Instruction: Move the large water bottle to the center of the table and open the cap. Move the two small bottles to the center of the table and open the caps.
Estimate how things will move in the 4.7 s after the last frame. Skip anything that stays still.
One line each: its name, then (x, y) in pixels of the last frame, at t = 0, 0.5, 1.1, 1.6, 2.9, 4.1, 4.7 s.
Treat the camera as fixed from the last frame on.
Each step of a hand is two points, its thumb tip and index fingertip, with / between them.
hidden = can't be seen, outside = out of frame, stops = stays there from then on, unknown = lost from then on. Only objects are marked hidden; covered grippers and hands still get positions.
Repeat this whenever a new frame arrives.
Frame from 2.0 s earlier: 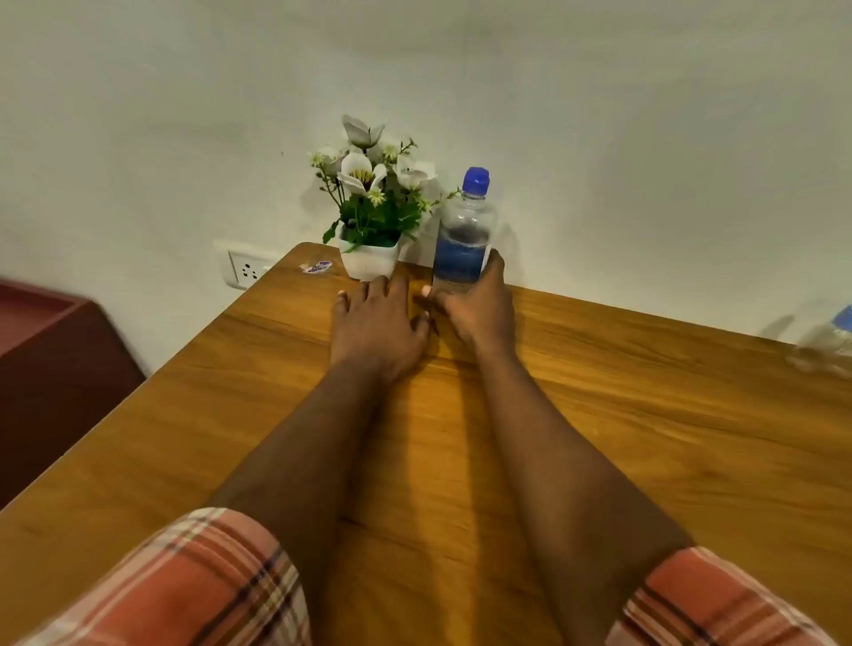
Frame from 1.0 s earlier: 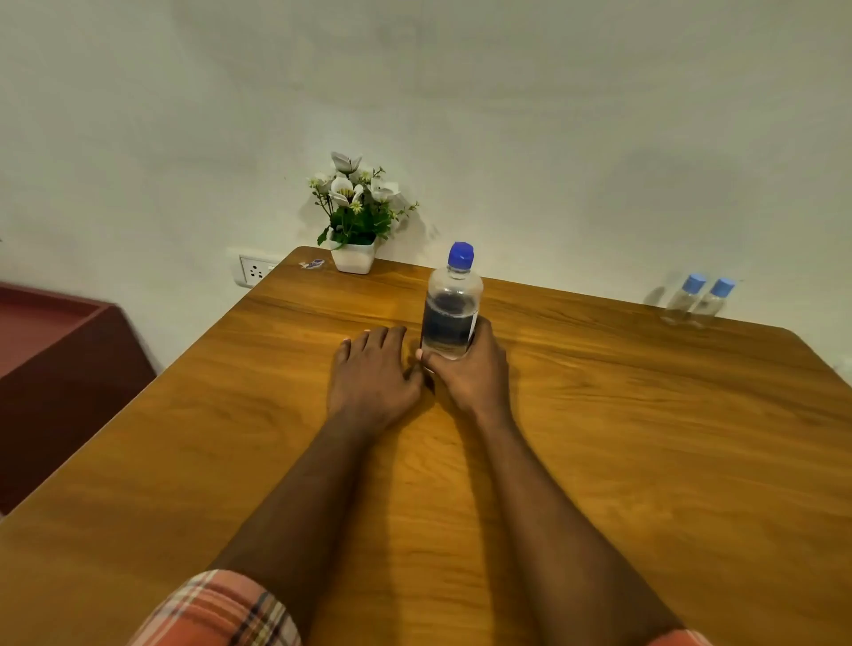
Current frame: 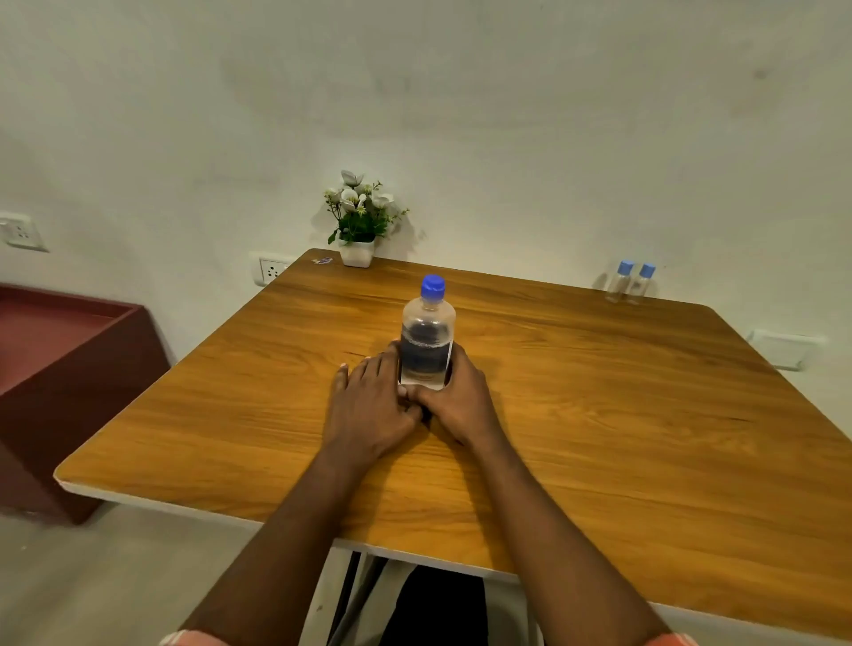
dark blue bottle cap: (433, 288) (432, 287) (432, 292) (432, 290) (468, 304) (455, 387) (455, 387)
left hand: (420, 395)/(391, 335) (443, 378)/(399, 327) (435, 377)/(397, 328) (435, 376)/(396, 327) (432, 376)/(398, 329) (404, 418)/(369, 360) (565, 444)/(563, 420)
right hand: (395, 387)/(427, 341) (431, 258)/(442, 257) (418, 283)/(429, 272) (399, 271)/(437, 275) (466, 322)/(461, 287) (468, 413)/(498, 361) (574, 418)/(586, 389)

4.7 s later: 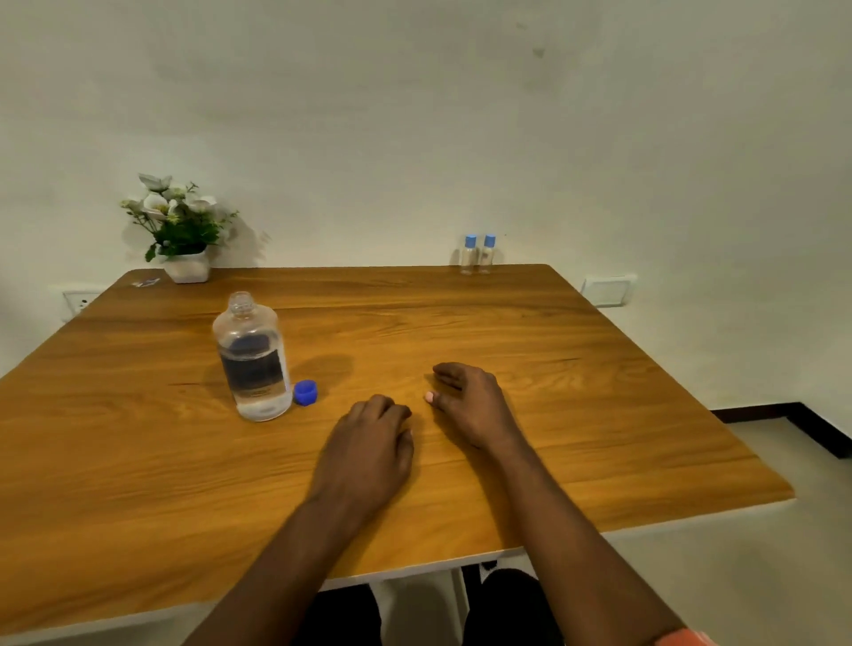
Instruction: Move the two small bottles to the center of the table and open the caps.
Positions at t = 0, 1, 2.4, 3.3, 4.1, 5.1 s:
small clear bottle: (486, 260) (486, 260) (452, 345) (421, 359) stops
small light blue cap: (490, 241) (490, 241) (458, 320) (449, 351) (452, 364) (453, 362)
left hand: (414, 424)/(413, 400) (467, 282)/(454, 281) (437, 365)/(429, 352) (412, 370)/(411, 340) (403, 372)/(407, 347) (403, 371)/(407, 346)
right hand: (426, 394)/(436, 364) (483, 268)/(501, 254) (437, 358)/(446, 348) (454, 335)/(447, 348) (456, 349)/(456, 361) (453, 362)/(454, 353)

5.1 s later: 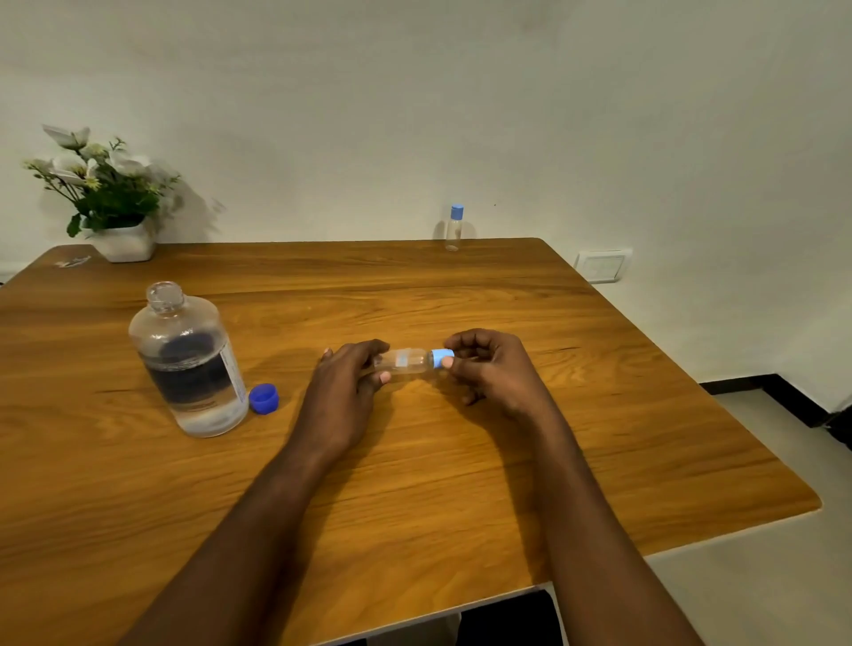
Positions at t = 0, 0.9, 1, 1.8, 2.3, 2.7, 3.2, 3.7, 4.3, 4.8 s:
small clear bottle: (405, 361) (415, 360) (418, 363) (374, 338) (366, 338) stops
small light blue cap: (442, 358) (451, 348) (454, 346) (430, 343) (413, 351) (407, 353) stops
left hand: (383, 370)/(387, 340) (392, 361)/(396, 348) (399, 364)/(399, 355) (385, 357)/(362, 336) (374, 355)/(351, 331) (375, 363)/(343, 331) (371, 402)/(348, 355) (485, 381)/(482, 349) (469, 296)/(445, 266) (446, 252)/(422, 233)
right hand: (442, 358)/(442, 347) (449, 362)/(453, 335) (451, 362)/(454, 323) (427, 351)/(429, 326) (403, 359)/(418, 320) (399, 365)/(416, 314) (437, 363)/(453, 314) (492, 350)/(502, 314) (489, 287)/(503, 265) (451, 246)/(469, 227)

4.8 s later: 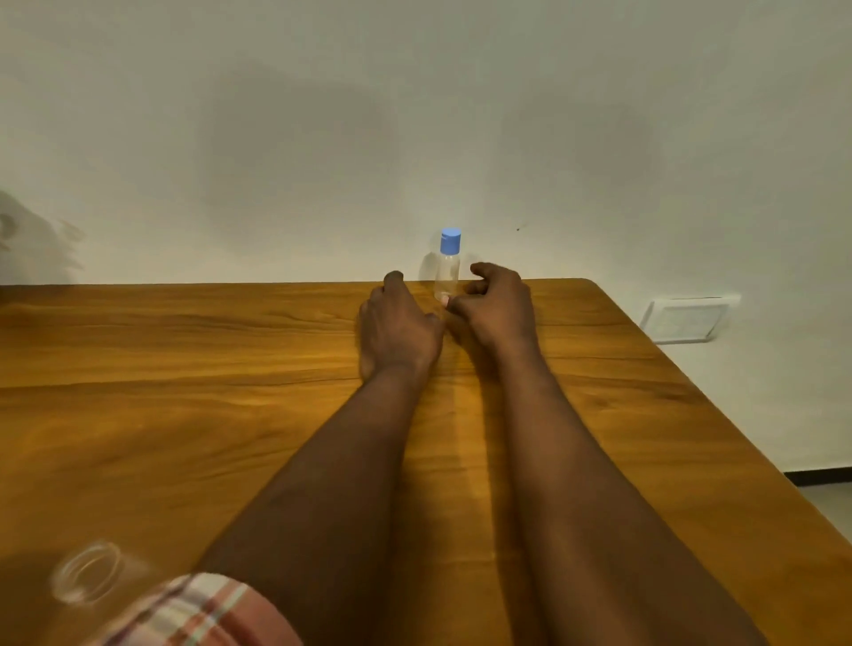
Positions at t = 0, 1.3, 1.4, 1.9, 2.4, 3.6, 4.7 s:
small clear bottle with red sticker: (446, 277) (494, 580) outside outside outside outside outside
small light blue cap: (450, 241) (526, 552) outside outside outside outside outside
left hand: (430, 307)/(395, 273) (435, 576)/(423, 505) (424, 629)/(410, 543) outside outside outside outside
right hand: (441, 296)/(476, 263) (437, 587)/(475, 577) outside/(467, 645) outside outside outside outside

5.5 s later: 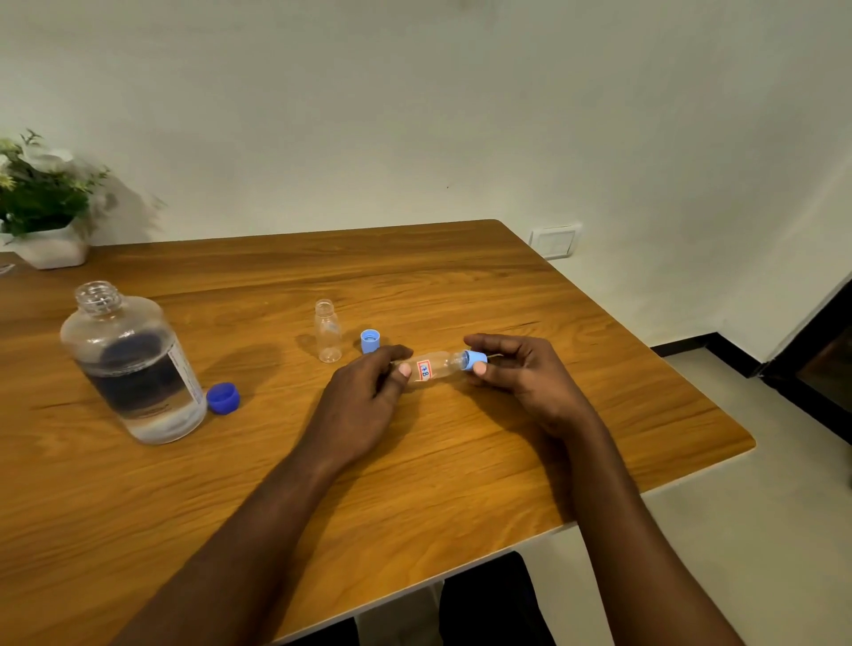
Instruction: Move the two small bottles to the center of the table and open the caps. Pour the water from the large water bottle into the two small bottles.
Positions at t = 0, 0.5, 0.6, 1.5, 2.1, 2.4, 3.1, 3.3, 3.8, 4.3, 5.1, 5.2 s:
small clear bottle with red sticker: (433, 368) (432, 367) (432, 368) (418, 364) (416, 367) (414, 368) (414, 368) (414, 367) (318, 381) (271, 378) stops
left hand: (406, 363)/(415, 349) (429, 397)/(427, 357) (429, 395)/(427, 357) (422, 382)/(410, 353) (423, 386)/(408, 355) (412, 407)/(388, 350) (347, 451)/(330, 412) (346, 451)/(330, 413) (309, 453)/(294, 415) (246, 447)/(231, 416) (202, 400)/(105, 348) (203, 397)/(123, 347)
right hand: (473, 369)/(466, 338) (466, 367)/(461, 351) (463, 372)/(462, 353) (475, 362)/(495, 324) (412, 391)/(428, 347) (411, 396)/(433, 346) (403, 392)/(427, 344) (402, 390)/(419, 352) (308, 411)/(321, 375) (262, 407)/(277, 368) (271, 405)/(277, 364) (269, 406)/(275, 350)

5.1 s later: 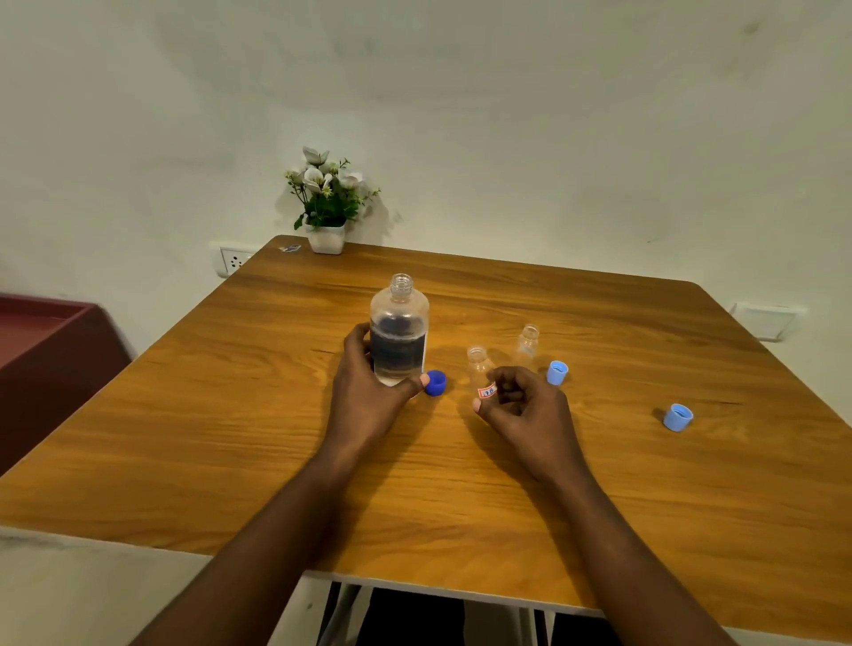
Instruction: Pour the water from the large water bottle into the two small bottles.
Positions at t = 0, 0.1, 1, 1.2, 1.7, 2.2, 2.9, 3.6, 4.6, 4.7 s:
left hand: (429, 379)/(375, 321) (429, 377)/(385, 324) (409, 375)/(387, 317) (396, 380)/(386, 316) (390, 377)/(383, 315) (387, 378)/(384, 317) (377, 371)/(378, 312) (358, 363)/(370, 304) (351, 355)/(370, 300) (351, 357)/(370, 299)
right hand: (475, 400)/(487, 368) (474, 401)/(488, 357) (479, 403)/(480, 370) (476, 406)/(478, 367) (484, 394)/(490, 362) (483, 406)/(494, 369) (483, 405)/(489, 372) (480, 410)/(482, 379) stops

